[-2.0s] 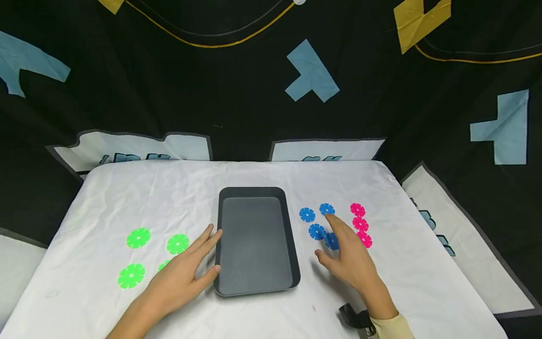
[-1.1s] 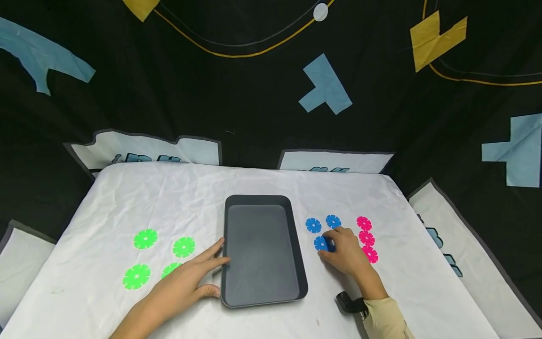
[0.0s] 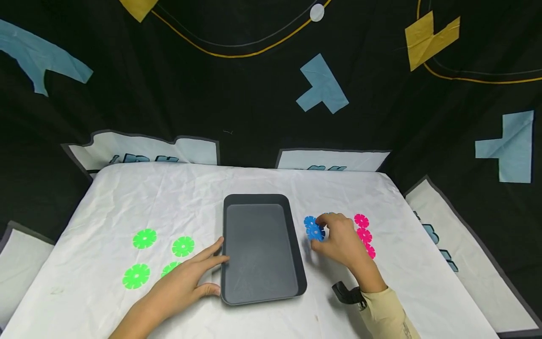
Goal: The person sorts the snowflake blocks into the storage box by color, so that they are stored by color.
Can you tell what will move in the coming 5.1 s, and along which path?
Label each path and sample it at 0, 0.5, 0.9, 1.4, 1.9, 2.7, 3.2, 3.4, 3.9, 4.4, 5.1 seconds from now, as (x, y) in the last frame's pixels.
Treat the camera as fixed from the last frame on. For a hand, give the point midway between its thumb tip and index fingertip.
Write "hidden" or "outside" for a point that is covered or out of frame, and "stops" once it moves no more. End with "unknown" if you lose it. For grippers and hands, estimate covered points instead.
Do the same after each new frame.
blue snowflake block: (315, 233) (293, 223) (277, 222) (262, 219) (247, 217) (237, 213) stops
right hand: (307, 231) (287, 222) (270, 220) (254, 217) (240, 215) (231, 211) (236, 208) (243, 205) (272, 208) (298, 214) (305, 222)

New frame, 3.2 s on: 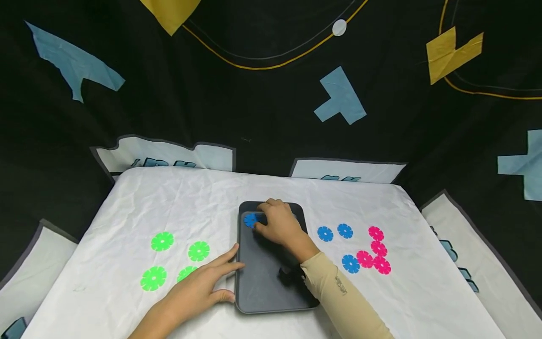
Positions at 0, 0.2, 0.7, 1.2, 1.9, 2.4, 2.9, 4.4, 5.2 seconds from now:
blue snowflake block: (325, 234) (325, 234) (325, 234) (325, 234) (325, 233) (325, 234) (326, 235) (290, 227) (264, 235)
right hand: (251, 215) (258, 212) (286, 216) (312, 224) (319, 232) (319, 234) (319, 234) (284, 226) (259, 234)

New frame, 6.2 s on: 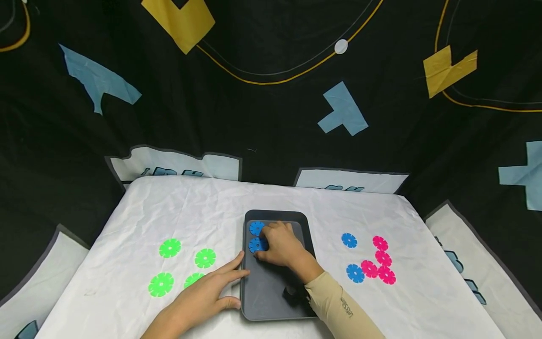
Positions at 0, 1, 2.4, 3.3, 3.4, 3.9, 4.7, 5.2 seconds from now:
blue snowflake block: (355, 273) (355, 273) (356, 272) (355, 275) (355, 274) (352, 273) (344, 267) (325, 257)
right hand: (252, 245) (285, 241) (347, 269) (348, 274) (348, 274) (343, 272) (333, 266) (316, 257)

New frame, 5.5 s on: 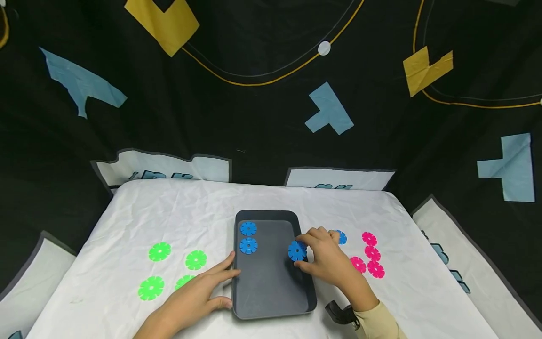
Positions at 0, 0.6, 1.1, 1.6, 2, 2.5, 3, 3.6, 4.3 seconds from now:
blue snowflake block: (297, 250) (270, 255) (254, 265) (248, 268) stops
right hand: (288, 251) (262, 255) (245, 263) (240, 267) (241, 265) (255, 261) (285, 252) (316, 236) (331, 237)

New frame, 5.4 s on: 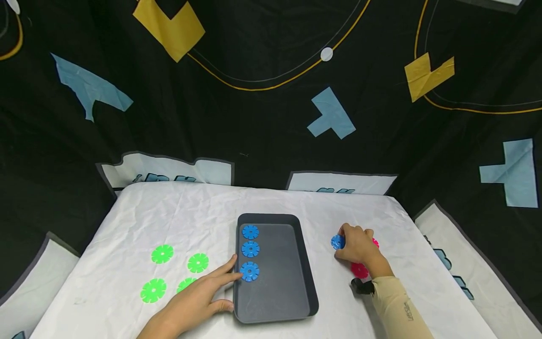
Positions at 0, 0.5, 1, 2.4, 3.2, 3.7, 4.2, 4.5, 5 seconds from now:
blue snowflake block: (339, 242) (338, 246) (334, 245) (267, 285) (251, 300) stops
right hand: (331, 243) (330, 245) (325, 243) (260, 286) (243, 296) (261, 277) (296, 260) (318, 258) (345, 263)

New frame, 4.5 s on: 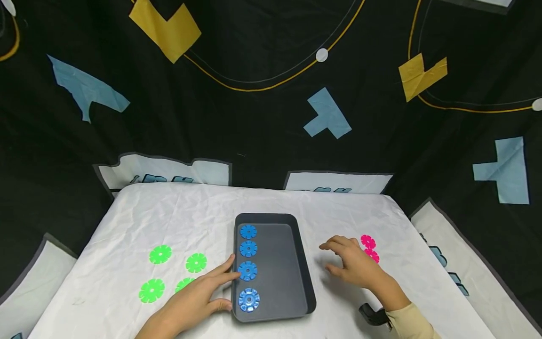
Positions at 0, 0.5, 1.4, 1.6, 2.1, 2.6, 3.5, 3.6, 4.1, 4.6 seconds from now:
pink snowflake block: (356, 268) (356, 268) (355, 268) (353, 268) (344, 263) (332, 249) (300, 235) (297, 234) (280, 230) (267, 230)
right hand: (315, 257) (342, 261) (347, 268) (344, 268) (336, 262) (323, 249) (294, 235) (292, 235) (274, 230) (262, 230)

